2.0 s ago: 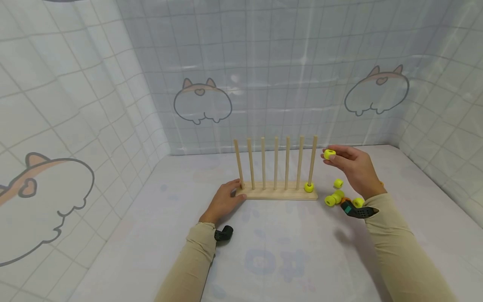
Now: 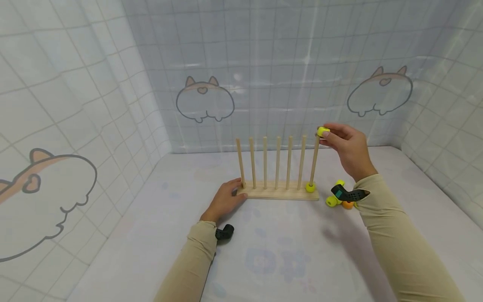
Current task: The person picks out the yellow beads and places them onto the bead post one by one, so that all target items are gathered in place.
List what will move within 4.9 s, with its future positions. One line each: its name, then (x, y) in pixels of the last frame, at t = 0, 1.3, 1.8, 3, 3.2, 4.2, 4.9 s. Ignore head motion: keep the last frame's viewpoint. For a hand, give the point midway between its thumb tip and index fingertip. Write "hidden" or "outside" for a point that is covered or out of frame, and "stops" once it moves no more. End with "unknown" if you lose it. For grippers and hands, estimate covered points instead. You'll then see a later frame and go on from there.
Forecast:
yellow bead: (323, 133) (317, 142) (311, 183) stops
right hand: (318, 130) (313, 133) (318, 140) (344, 169) (345, 172) (354, 183) (359, 190)

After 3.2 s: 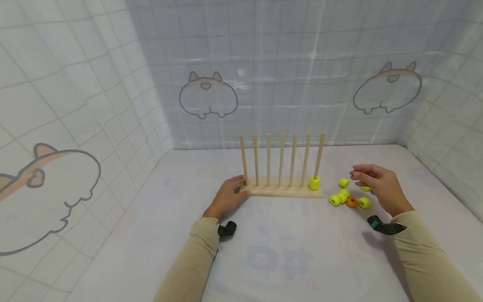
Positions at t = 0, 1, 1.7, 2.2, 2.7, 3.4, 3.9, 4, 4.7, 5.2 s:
right hand: (350, 171) (359, 182) (363, 189) (361, 193) (360, 199) (357, 204) (357, 203) (356, 203) (356, 198) (359, 194)

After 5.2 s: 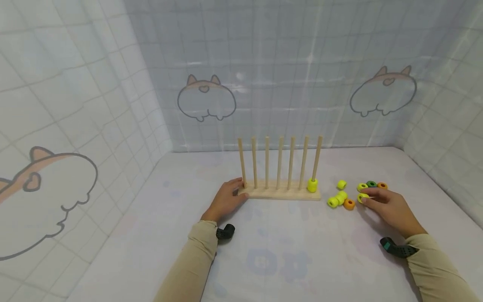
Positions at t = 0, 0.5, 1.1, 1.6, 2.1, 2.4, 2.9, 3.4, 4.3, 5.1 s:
yellow bead: (363, 198) (364, 194) (364, 193) (366, 191) (364, 188) (363, 188) (361, 185) (354, 179) (345, 172) (341, 170)
right hand: (356, 196) (358, 193) (357, 192) (359, 191) (357, 189) (356, 187) (353, 185) (347, 178) (338, 170) (334, 168)

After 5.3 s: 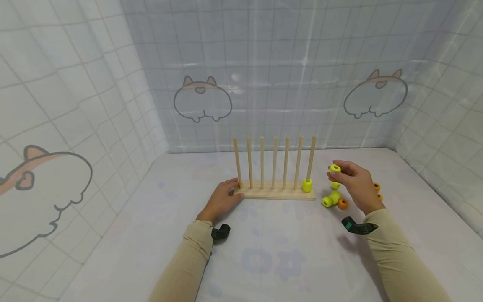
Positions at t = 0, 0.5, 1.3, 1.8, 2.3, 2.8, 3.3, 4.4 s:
yellow bead: (334, 169) (331, 167) (329, 163) (328, 159) (326, 156) (325, 153) (324, 149) (322, 138)
right hand: (327, 166) (323, 165) (322, 162) (320, 158) (319, 154) (317, 150) (316, 147) (314, 135)

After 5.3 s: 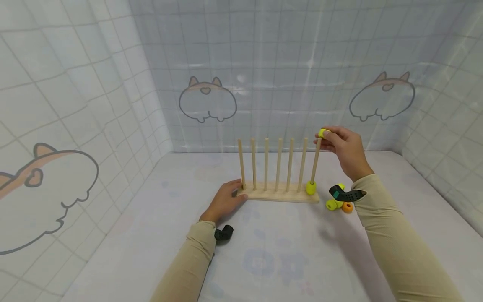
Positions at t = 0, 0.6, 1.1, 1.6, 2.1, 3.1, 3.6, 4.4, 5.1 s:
yellow bead: (324, 133) (322, 132) (321, 134) (321, 135) (320, 137) (312, 180) stops
right hand: (316, 131) (314, 130) (312, 131) (312, 133) (312, 134) (319, 145) (323, 159) (332, 171) (341, 176)

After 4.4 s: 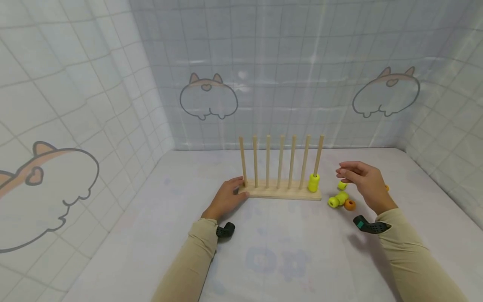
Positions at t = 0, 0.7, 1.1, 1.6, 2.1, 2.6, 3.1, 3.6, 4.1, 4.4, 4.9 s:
right hand: (335, 168) (344, 174) (354, 173) (363, 173) (365, 177) (363, 181) (360, 185) (359, 187) stops

